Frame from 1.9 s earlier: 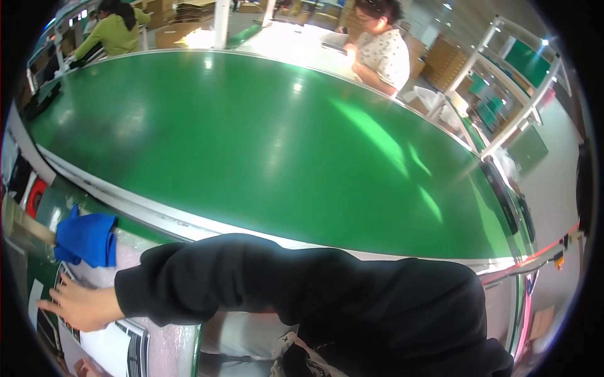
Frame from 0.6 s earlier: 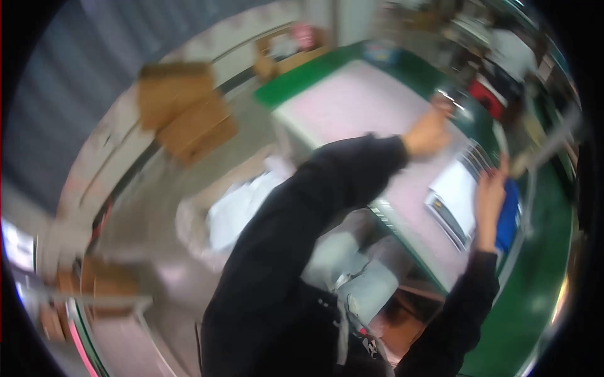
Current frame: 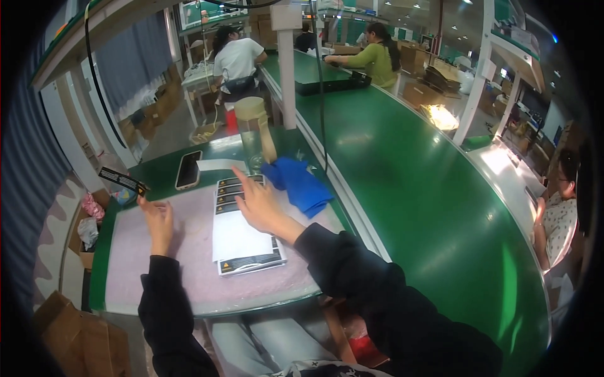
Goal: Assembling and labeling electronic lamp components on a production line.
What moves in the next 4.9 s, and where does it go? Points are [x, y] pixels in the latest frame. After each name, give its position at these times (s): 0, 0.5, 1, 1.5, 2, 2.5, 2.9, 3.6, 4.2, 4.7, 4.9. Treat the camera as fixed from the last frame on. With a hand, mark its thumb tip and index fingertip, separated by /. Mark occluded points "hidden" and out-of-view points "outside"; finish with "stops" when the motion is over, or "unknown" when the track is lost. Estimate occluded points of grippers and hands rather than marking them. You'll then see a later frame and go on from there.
black warning label: [219, 165] [220, 153] [232, 152] [230, 143] [224, 145] [223, 140] [222, 139] hidden hidden hidden hidden
black warning label: [128, 180] hidden hidden hidden [105, 171] [105, 178] [107, 179] hidden hidden outside outside
black warning label: [115, 177] hidden hidden hidden hidden hidden hidden hidden hidden outside outside
left hand: [168, 203]/[152, 194] [158, 206]/[138, 196] [160, 201]/[134, 185] [155, 197]/[131, 180] [155, 190]/[128, 175] [154, 185]/[128, 172] [155, 186]/[131, 173] [195, 182]/[169, 167] [174, 337]/[140, 325] outside outside
right hand: [239, 198]/[238, 164] [240, 193]/[241, 159] [245, 183]/[243, 152] [244, 178]/[241, 149] [240, 174]/[237, 143] [239, 172]/[238, 140] [238, 171]/[239, 138] [242, 172]/[249, 138] [247, 170]/[254, 138] stops

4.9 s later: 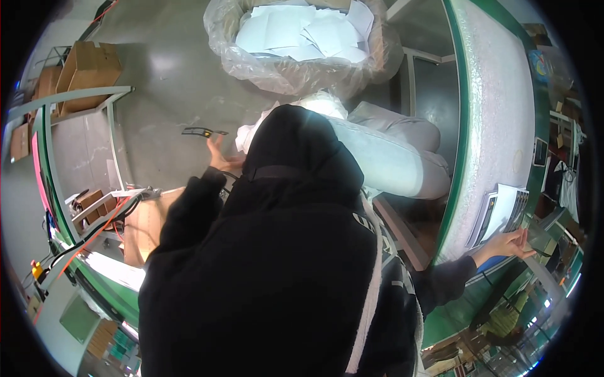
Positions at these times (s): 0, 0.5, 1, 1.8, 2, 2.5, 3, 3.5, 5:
black warning label: [212, 131] [203, 128] [213, 120] [191, 60] [279, 13] [343, 39] [340, 40] [350, 54] [381, 86]
black warning label: [195, 133] [187, 127] [205, 122] [180, 68] [256, 15] [326, 30] [324, 29] [335, 43] [374, 56]
left hand: [241, 159]/[210, 136] [241, 164]/[206, 138] [244, 150]/[214, 130] [208, 95]/[194, 77] [263, 74]/[263, 33] [300, 81]/[326, 48] [318, 57]/[331, 46] [311, 94]/[335, 54] [337, 120]/[359, 105]
right hand: [521, 230]/[532, 254] [521, 231]/[532, 256] [521, 234]/[529, 260] [376, 256]/[397, 274] [325, 260]/[342, 267] [276, 221]/[287, 242] [278, 219]/[297, 245] [345, 223]/[374, 248] [344, 199]/[378, 209]

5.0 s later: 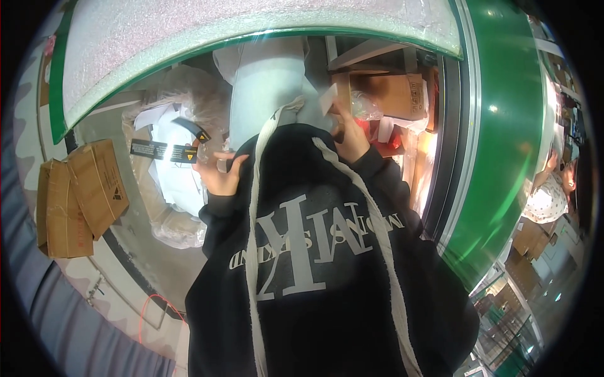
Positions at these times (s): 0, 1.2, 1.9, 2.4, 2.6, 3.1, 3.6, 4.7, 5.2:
black warning label: [327, 99] [535, 144] [372, 83] [345, 83] [374, 88] [338, 124] [384, 93] [308, 100] [318, 115]
black warning label: [192, 128] [69, 185] [84, 218] [132, 124] [222, 100] [189, 102] [154, 137] [207, 120] [260, 106]
black warning label: [164, 151] [89, 272] [85, 237] [128, 175] [211, 140] [194, 147] [139, 183] [193, 180] [259, 139]
left hand: [240, 159]/[215, 149] [141, 183]/[82, 227] [157, 202]/[102, 212] [242, 166]/[201, 146] [271, 178]/[250, 146] [256, 164]/[256, 141] [236, 173]/[183, 190] [278, 178]/[238, 146] [297, 178]/[293, 151]
right hand: [326, 137]/[335, 100] [426, 109]/[503, 109] [366, 126]/[376, 91] [359, 117]/[364, 87] [342, 136]/[365, 95] [325, 152]/[328, 115] [349, 158]/[384, 98] [333, 113]/[323, 94] [328, 133]/[331, 108]

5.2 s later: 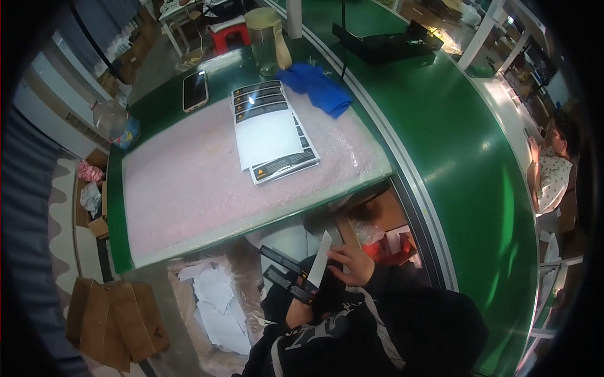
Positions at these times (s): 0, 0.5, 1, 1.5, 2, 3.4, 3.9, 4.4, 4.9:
black warning label: [321, 259] [329, 232] [347, 218] [357, 202] [272, 101] hidden hidden [275, 107] [359, 88]
black warning label: [283, 261] [283, 258] [299, 252] [300, 240] [180, 207] [159, 20] [140, 77] [131, 137] [169, 133]
black warning label: [288, 285] [311, 269] [333, 287] [318, 266] [98, 226] [77, 40] hidden [107, 192] [126, 185]
long black plastic cover: [387, 45] [387, 45] [387, 45] [387, 45] [387, 45] [422, 17] [454, 23] [232, 120] [260, 137]
left hand: [324, 306]/[316, 287] [326, 291]/[312, 276] [340, 289]/[325, 265] [338, 284]/[324, 264] [180, 256]/[122, 249] [166, 38]/[98, 31] unknown
right hand: [331, 269]/[326, 253] [331, 239]/[330, 223] [339, 208]/[349, 201] [340, 202]/[357, 190] [312, 132]/[303, 89] [439, 47]/[463, 36] unknown

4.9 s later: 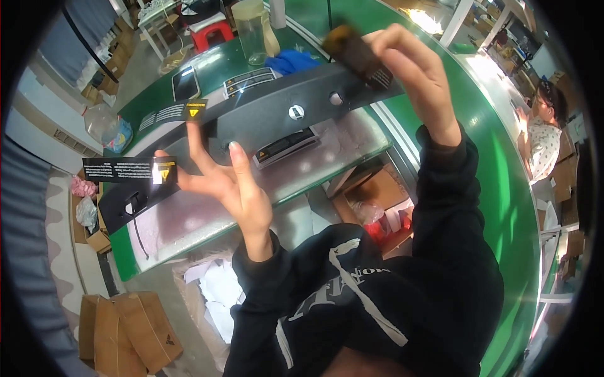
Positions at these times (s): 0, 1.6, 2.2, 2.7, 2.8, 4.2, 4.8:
black warning label: [359, 57] [302, 110] [297, 135] [296, 138] [298, 138] [310, 128] [308, 137]
black warning label: [173, 114] hidden [191, 131] [197, 132] [197, 133] [203, 125] [192, 133]
black warning label: [129, 171] hidden [161, 172] [159, 174] [153, 172] [166, 165] [152, 178]
long black plastic cover: [260, 118] [275, 124] [249, 144] [250, 144] [251, 143] [279, 135] [284, 131]
left hand: [235, 145]/[162, 150] [231, 175]/[171, 155] [261, 165]/[169, 161] [265, 158]/[171, 159] [264, 158]/[170, 159] [261, 155]/[173, 151] [259, 154]/[170, 164]
right hand: [353, 79]/[344, 63] [318, 100]/[326, 93] [322, 119]/[332, 113] [321, 124]/[328, 115] [324, 124]/[326, 112] [325, 111]/[341, 58] [312, 166]/[287, 145]

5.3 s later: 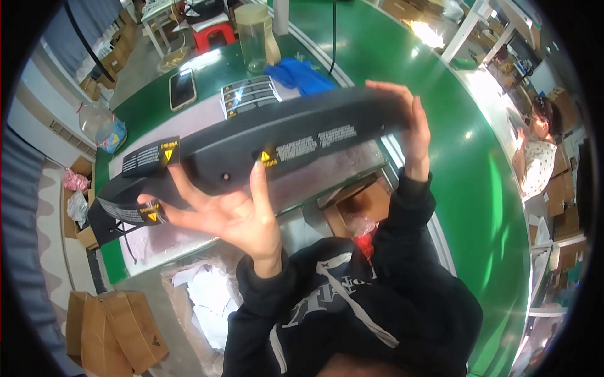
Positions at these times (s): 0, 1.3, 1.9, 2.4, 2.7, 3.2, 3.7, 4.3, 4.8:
black warning label: [151, 157] [293, 149] [246, 104] hidden hidden hidden hidden hidden hidden
black warning label: [132, 213] [243, 127] [208, 80] [212, 79] [230, 58] [237, 63] [187, 67] [197, 70] [207, 61]
long black plastic cover: [260, 143] [453, 117] [440, 105] [433, 129] stops
left hand: [252, 173]/[140, 201] [262, 183]/[249, 152] [209, 110]/[211, 92] [221, 104]/[211, 91] [228, 104]/[225, 82] [223, 103]/[225, 80] [200, 98]/[189, 79] [213, 107]/[203, 87] [217, 104]/[209, 86]
right hand: [421, 102]/[382, 90] [466, 129]/[460, 140] [440, 98]/[441, 104] [248, 100]/[242, 87] [249, 97]/[243, 88] [251, 93]/[249, 90] [254, 92]/[253, 86] [250, 92]/[244, 79] [253, 91]/[248, 80]

